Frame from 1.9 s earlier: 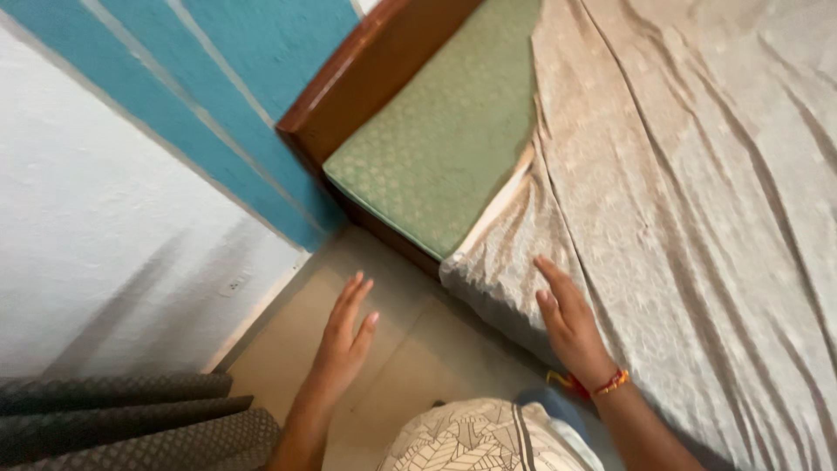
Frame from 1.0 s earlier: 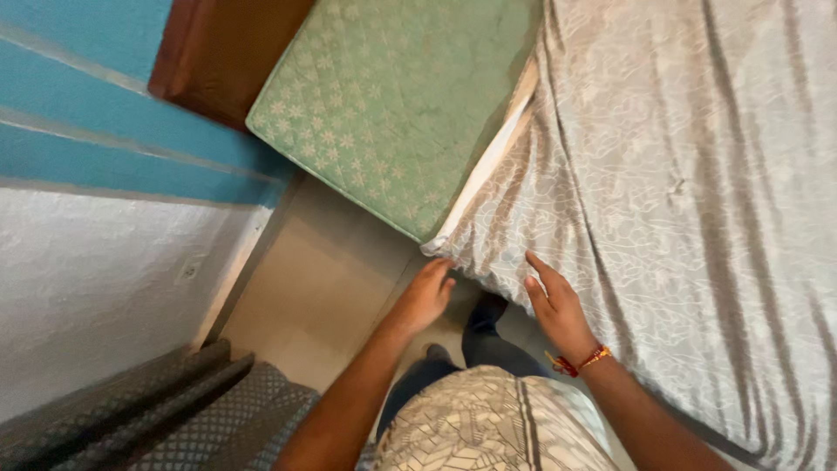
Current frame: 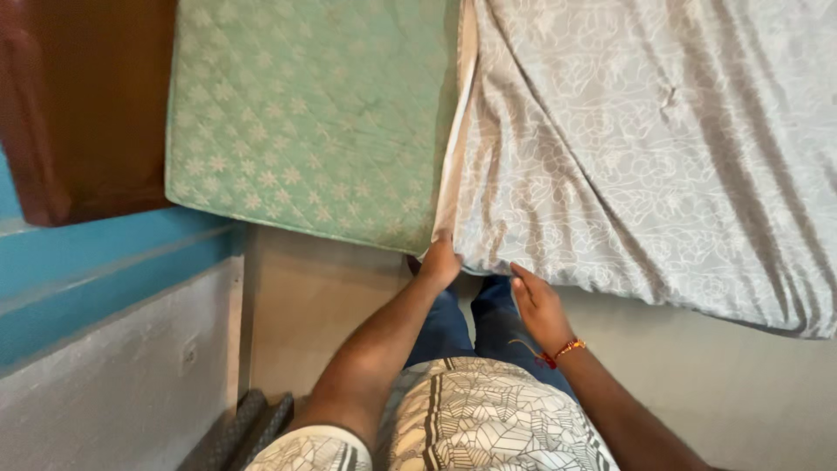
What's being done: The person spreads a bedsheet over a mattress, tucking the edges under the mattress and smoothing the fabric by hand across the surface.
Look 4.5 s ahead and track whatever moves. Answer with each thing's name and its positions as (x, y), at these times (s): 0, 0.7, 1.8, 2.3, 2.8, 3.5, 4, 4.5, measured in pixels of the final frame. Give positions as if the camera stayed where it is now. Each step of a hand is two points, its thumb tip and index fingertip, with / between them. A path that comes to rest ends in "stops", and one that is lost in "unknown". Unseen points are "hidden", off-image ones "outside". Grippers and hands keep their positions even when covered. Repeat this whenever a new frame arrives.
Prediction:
grey floral-patterned bedsheet: (654, 131) (815, 94) (596, 171) (411, 204) (179, 123) (286, 83) (327, 86) (364, 48)
left hand: (458, 252)/(450, 236) (498, 286)/(491, 279) (263, 324)/(273, 319) (139, 319)/(136, 310) outside (132, 249)/(134, 235) (161, 239)/(151, 220) (209, 215)/(186, 201)
right hand: (516, 282)/(514, 265) (517, 340)/(522, 298) (330, 375)/(316, 363) (191, 357)/(183, 348) (52, 265)/(39, 259) (157, 226)/(154, 223) (197, 177)/(196, 177) (240, 103)/(242, 96)

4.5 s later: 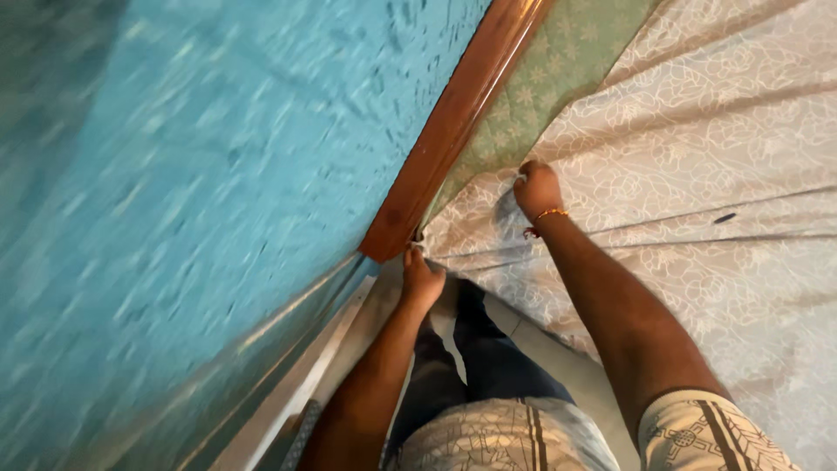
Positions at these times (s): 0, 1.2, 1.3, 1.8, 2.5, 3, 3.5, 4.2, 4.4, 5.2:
grey floral-patterned bedsheet: (713, 196) (705, 143) (709, 147) (747, 196) outside stops
left hand: (438, 266)/(416, 243) (442, 207)/(436, 201) (443, 201)/(437, 190) (464, 254)/(458, 223) (467, 369)/(475, 343) (544, 466)/(560, 444) outside outside outside outside
right hand: (520, 177)/(521, 170) (546, 59)/(541, 44) (542, 79)/(538, 55) (539, 184)/(547, 158) outside/(634, 463) outside outside outside outside outside

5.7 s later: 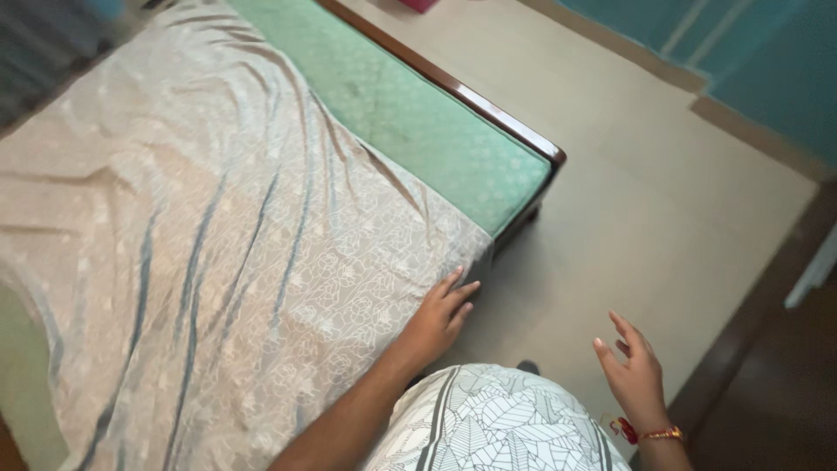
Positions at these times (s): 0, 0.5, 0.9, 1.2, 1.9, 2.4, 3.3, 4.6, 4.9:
grey floral-patterned bedsheet: (216, 229) (216, 229) (216, 229) (216, 229) (341, 249) (312, 245) (262, 305) (228, 370) (225, 372)
left hand: (470, 309)/(476, 285) (478, 300)/(474, 278) (449, 272)/(444, 257) (450, 252)/(445, 240) (474, 247)/(470, 240) (456, 240)/(456, 246) (374, 274)/(375, 251) (230, 287)/(231, 284) (228, 295)/(229, 292)
right hand: (594, 341)/(613, 313) (593, 274)/(597, 245) (512, 246)/(510, 226) (497, 245)/(497, 231) (489, 253)/(495, 251) (468, 263)/(465, 254) (432, 294)/(422, 292) (341, 357)/(341, 361) (335, 355)/(341, 389)

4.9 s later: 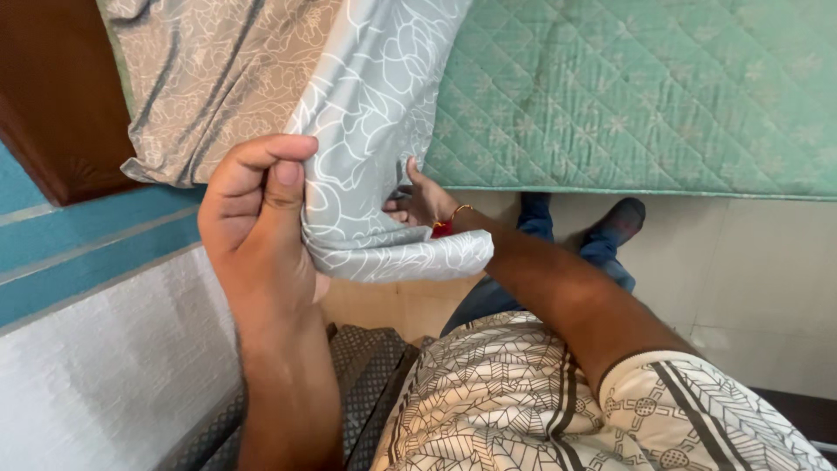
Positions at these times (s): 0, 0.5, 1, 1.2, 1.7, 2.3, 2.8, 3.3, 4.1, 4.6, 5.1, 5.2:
grey floral-patterned bedsheet: (288, 85) (287, 78) (307, 78) (308, 63) (307, 60) (309, 46) (310, 31) (294, 23) (291, 26) (288, 34) stops
left hand: (293, 160)/(297, 148) (328, 128)/(335, 103) (461, 143)/(454, 102) (532, 231)/(514, 147) (477, 201)/(494, 159) (374, 196)/(387, 182) (563, 262)/(573, 224) (504, 276)/(510, 251) (448, 227)/(445, 190) (496, 251)/(517, 228) (402, 271)/(410, 260) (383, 262)/(387, 249)
right hand: (416, 158)/(399, 188) (417, 209)/(413, 196) (507, 209)/(506, 187) (543, 209)/(528, 193) (549, 196)/(540, 187) (671, 223)/(650, 188) (583, 254)/(574, 237) (580, 225)/(567, 196) (598, 201)/(581, 170) (543, 229)/(534, 196) (546, 166)/(530, 147) (578, 162)/(569, 145)

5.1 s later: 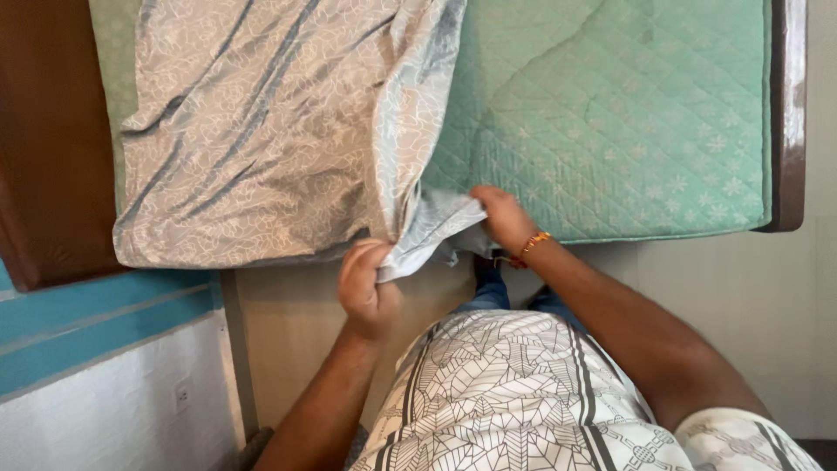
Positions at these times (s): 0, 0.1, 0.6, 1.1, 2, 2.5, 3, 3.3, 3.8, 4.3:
grey floral-patterned bedsheet: (288, 124) (288, 128) (301, 124) (313, 109) (314, 103) (299, 67) hidden hidden hidden hidden
left hand: (385, 259)/(391, 247) (371, 257)/(375, 243) (413, 224)/(434, 201) (468, 213)/(495, 173) (473, 223)/(497, 192) (506, 208)/(518, 167) (545, 191)/(551, 141) (643, 182)/(664, 127) outside outside
right hand: (481, 211)/(468, 197) (501, 206)/(493, 193) (577, 175)/(592, 153) (671, 134)/(719, 118) (620, 231)/(599, 210) (601, 240)/(581, 218) (653, 204)/(663, 171) (762, 244)/(803, 200) outside outside

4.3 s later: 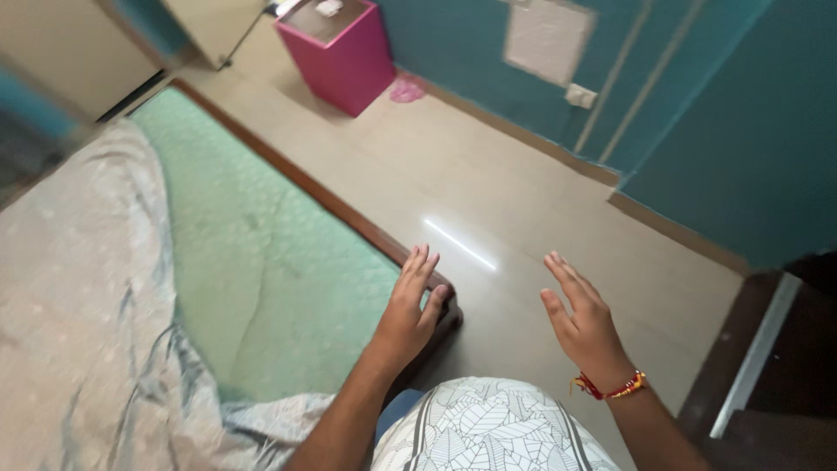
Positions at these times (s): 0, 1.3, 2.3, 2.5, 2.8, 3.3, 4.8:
left hand: (441, 291)/(436, 256) (483, 69)/(478, 47) (440, 21)/(418, 17) (418, 34)/(396, 30) (361, 23)/(341, 16) (290, 16)/(274, 7) outside
right hand: (544, 293)/(548, 260) (582, 64)/(586, 45) outside outside outside outside outside

